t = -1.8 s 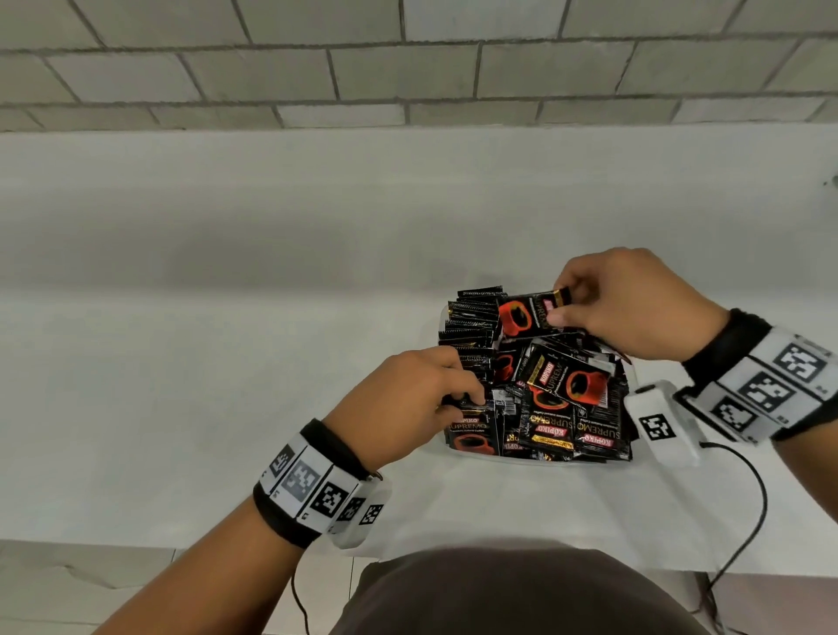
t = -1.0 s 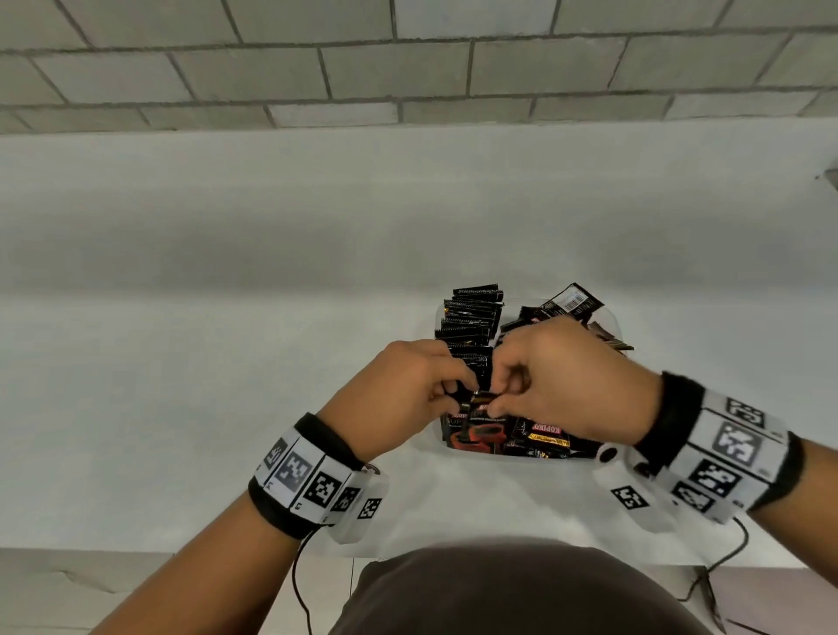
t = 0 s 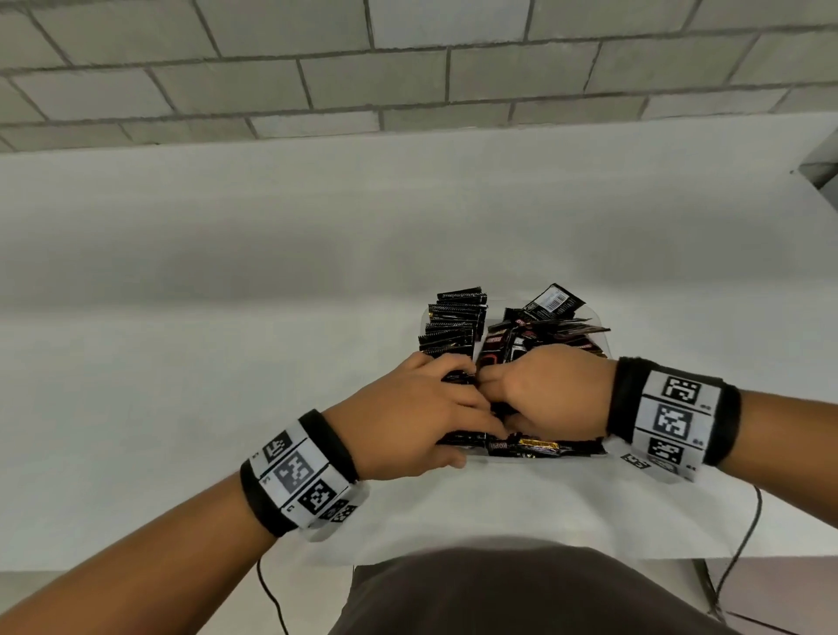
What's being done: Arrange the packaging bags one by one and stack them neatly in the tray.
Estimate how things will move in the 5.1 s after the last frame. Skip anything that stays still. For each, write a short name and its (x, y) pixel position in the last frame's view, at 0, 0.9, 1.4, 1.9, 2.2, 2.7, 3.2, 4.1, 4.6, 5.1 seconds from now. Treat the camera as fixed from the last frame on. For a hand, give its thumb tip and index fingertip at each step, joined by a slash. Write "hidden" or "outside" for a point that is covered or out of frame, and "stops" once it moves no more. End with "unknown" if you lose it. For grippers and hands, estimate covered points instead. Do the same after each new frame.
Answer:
bunch of black coffee sachets: hidden hidden (548, 394) (549, 403) (552, 402) (556, 397) (554, 390) (572, 321) (576, 260) (541, 284)
left hand: (469, 463)/(504, 432) (461, 421)/(488, 405) (455, 416)/(480, 389) (458, 420)/(496, 395) (456, 419)/(491, 395) (457, 417)/(492, 389) (455, 415)/(488, 387) (481, 436)/(498, 374) (546, 337)/(491, 243) (540, 317)/(530, 263)
right hand: (501, 427)/(482, 408) (494, 420)/(488, 412) (503, 368)/(474, 347) (509, 408)/(483, 369) (506, 394)/(486, 380) (586, 418)/(487, 372) (569, 406)/(494, 372) (574, 348)/(550, 308) (585, 278)/(583, 245) (546, 301)/(549, 277)

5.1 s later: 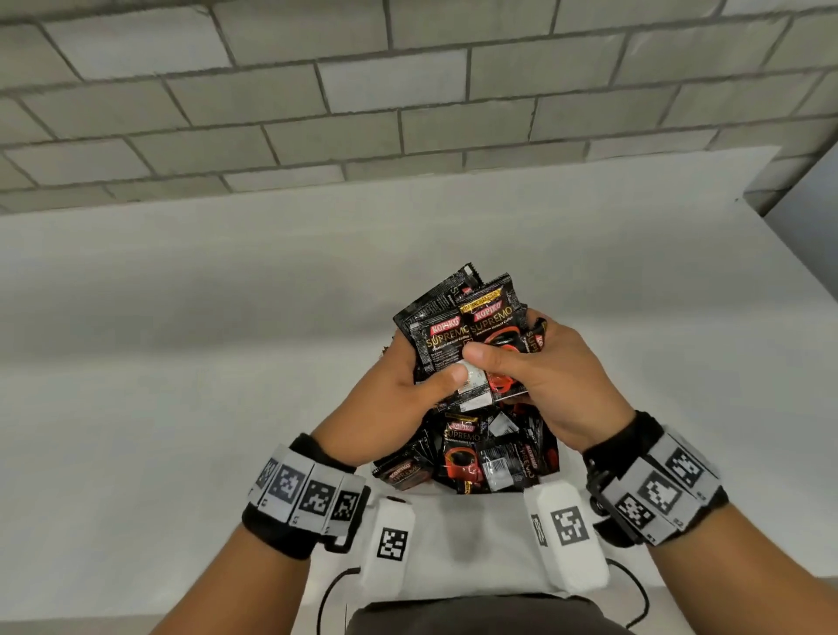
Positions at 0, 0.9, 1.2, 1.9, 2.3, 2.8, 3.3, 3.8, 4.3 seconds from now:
bunch of black coffee sachets: (467, 334) (474, 343) (479, 346) (388, 343) (313, 364) (351, 377) (394, 358) (303, 332) (315, 365)
black and red coffee sachet: hidden hidden hidden hidden (448, 358) (468, 315) (456, 361) (511, 304) (468, 318)
black and red coffee sachet: hidden hidden hidden (402, 353) (326, 374) (364, 385) (411, 387) (327, 344) (334, 378)
left hand: (465, 365)/(458, 314) (480, 359)/(483, 311) (487, 352)/(475, 305) (386, 339)/(381, 301) (309, 361)/(307, 322) (349, 369)/(347, 332) (408, 361)/(396, 320) (313, 332)/(295, 300) (323, 364)/(307, 327)
right hand: (470, 350)/(478, 325) (496, 334)/(485, 306) (486, 351)/(488, 308) (520, 288)/(515, 280) (450, 375)/(435, 347) (489, 300)/(488, 303) (464, 357)/(471, 333) (508, 323)/(501, 295) (468, 297)/(470, 310)

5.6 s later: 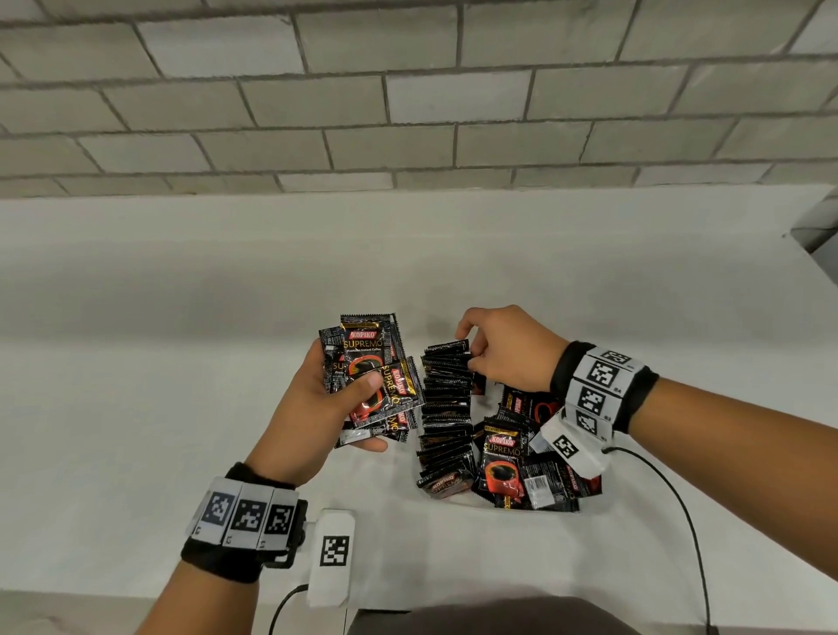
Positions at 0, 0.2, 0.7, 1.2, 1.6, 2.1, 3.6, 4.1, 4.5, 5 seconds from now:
bunch of black coffee sachets: (371, 378) (368, 379) (373, 377) (422, 339) (404, 335) (387, 358) (450, 371) (446, 362) (403, 363) (401, 368)
black and red coffee sachet: (385, 393) (382, 394) (387, 390) (444, 358) (503, 313) (508, 357) hidden hidden hidden hidden
black and red coffee sachet: hidden hidden hidden hidden (404, 316) (389, 340) (488, 346) (510, 323) (509, 354) (493, 368)
left hand: (376, 377)/(365, 340) (374, 377)/(362, 343) (380, 375)/(368, 340) (432, 343)/(422, 307) (401, 316)/(399, 297) (387, 339)/(386, 317) (462, 356)/(461, 326) (445, 344)/(444, 321) (398, 344)/(399, 321) (398, 349)/(399, 326)
right hand: (472, 361)/(460, 340) (486, 358)/(467, 336) (475, 359)/(467, 336) (451, 351)/(467, 311) (517, 318)/(525, 294) (526, 336)/(505, 335) (490, 349)/(495, 319) (527, 311)/(515, 313) (523, 337)/(523, 332) (515, 362)/(516, 365)

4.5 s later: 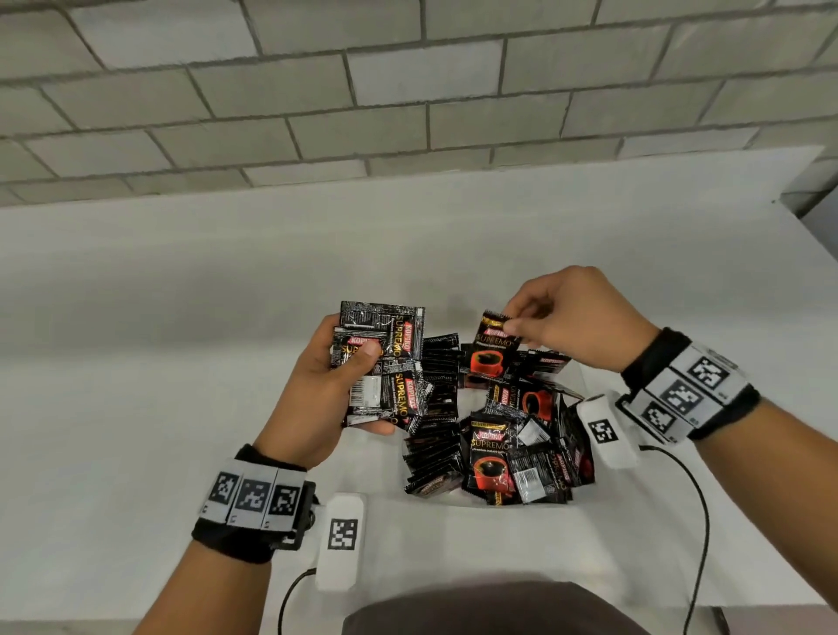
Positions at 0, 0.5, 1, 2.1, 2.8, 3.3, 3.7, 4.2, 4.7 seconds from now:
bunch of black coffee sachets: (381, 364) (379, 369) (387, 369) (417, 380) (387, 369) (387, 366) (412, 356) (408, 356) (379, 357)
black and red coffee sachet: (492, 347) (477, 362) (476, 366) hidden hidden hidden hidden hidden hidden
black and red coffee sachet: hidden hidden hidden (478, 390) (481, 367) (473, 374) hidden hidden hidden
black and red coffee sachet: hidden hidden hidden hidden (414, 387) (414, 379) (439, 358) (449, 363) (478, 375)
black and red coffee sachet: hidden hidden hidden hidden hidden hidden hidden (431, 343) (402, 347)
left hand: (374, 345)/(375, 320) (375, 351)/(375, 325) (384, 349)/(383, 325) (421, 354)/(427, 326) (384, 355)/(374, 318) (383, 348)/(374, 315) (417, 349)/(406, 307) (412, 353)/(400, 313) (376, 353)/(364, 315)
right hand: (506, 328)/(505, 323) (500, 354)/(500, 357) (480, 349)/(490, 343) (479, 359)/(472, 334) (485, 356)/(491, 353) (467, 348)/(482, 326) (447, 368)/(452, 326) (485, 334)/(476, 318) (500, 362)/(496, 354)

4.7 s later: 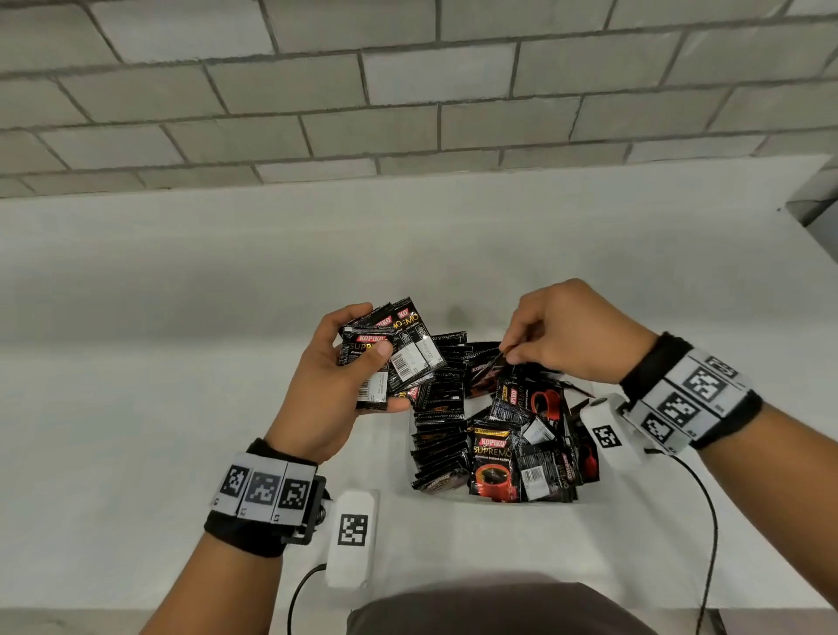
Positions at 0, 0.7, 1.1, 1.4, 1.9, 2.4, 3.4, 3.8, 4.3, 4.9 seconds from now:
bunch of black coffee sachets: (389, 352) (386, 352) (407, 356) (434, 360) (438, 355) (429, 370) (393, 353) (397, 354) (421, 353) (442, 362)
black and red coffee sachet: (412, 343) (409, 343) (433, 343) (452, 324) (491, 324) (472, 374) (481, 378) (483, 381) (481, 386) hidden
black and red coffee sachet: hidden hidden hidden hidden hidden hidden (412, 352) (416, 353) (440, 353) (481, 325)
left hand: (387, 347)/(375, 310) (384, 348)/(372, 310) (405, 348)/(394, 311) (438, 349)/(429, 308) (436, 352)/(421, 316) (446, 367)/(432, 326) (390, 343)/(375, 317) (394, 345)/(378, 319) (421, 338)/(405, 314) (446, 362)/(436, 315)
right hand: (509, 360)/(505, 351) (484, 360)/(489, 350) (455, 320)/(479, 334) (459, 349)/(468, 320) (499, 347)/(496, 328) (474, 366)/(460, 316) (485, 363)/(499, 353) (492, 371)/(504, 365) (456, 332)/(480, 323) (485, 328)/(502, 300)

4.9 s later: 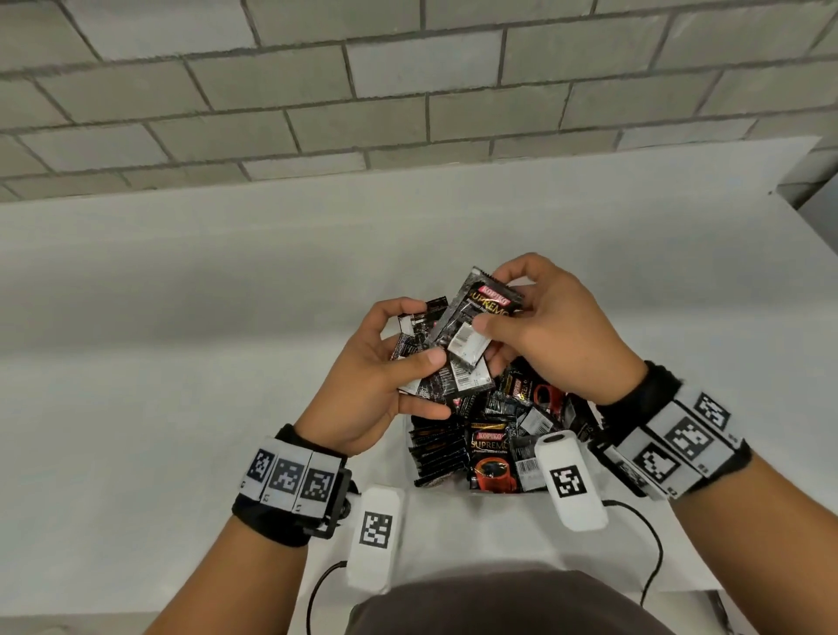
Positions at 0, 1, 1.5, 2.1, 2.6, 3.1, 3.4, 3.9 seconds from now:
bunch of black coffee sachets: (436, 356) (402, 341) (386, 358) (391, 353) (422, 346) (427, 340) (427, 341) (376, 335)
black and red coffee sachet: (474, 317) (491, 326) (482, 369) (474, 380) hidden hidden hidden hidden
black and red coffee sachet: hidden (416, 341) (399, 357) (403, 354) (463, 337) (463, 349) (484, 354) (484, 368)
black and red coffee sachet: hidden hidden hidden hidden hidden hidden (439, 336) (387, 333)
left hand: (440, 356)/(428, 308) (405, 349)/(385, 305) (384, 361)/(367, 322) (390, 358)/(372, 319) (428, 345)/(414, 309) (440, 347)/(428, 314) (423, 347)/(412, 312) (373, 342)/(357, 311)
right hand: (478, 320)/(494, 291) (497, 318)/(507, 309) (494, 354)/(497, 343) (477, 372)/(485, 356) (454, 352)/(462, 286) (462, 341)/(446, 310) (492, 328)/(471, 312) (501, 355)/(510, 352)

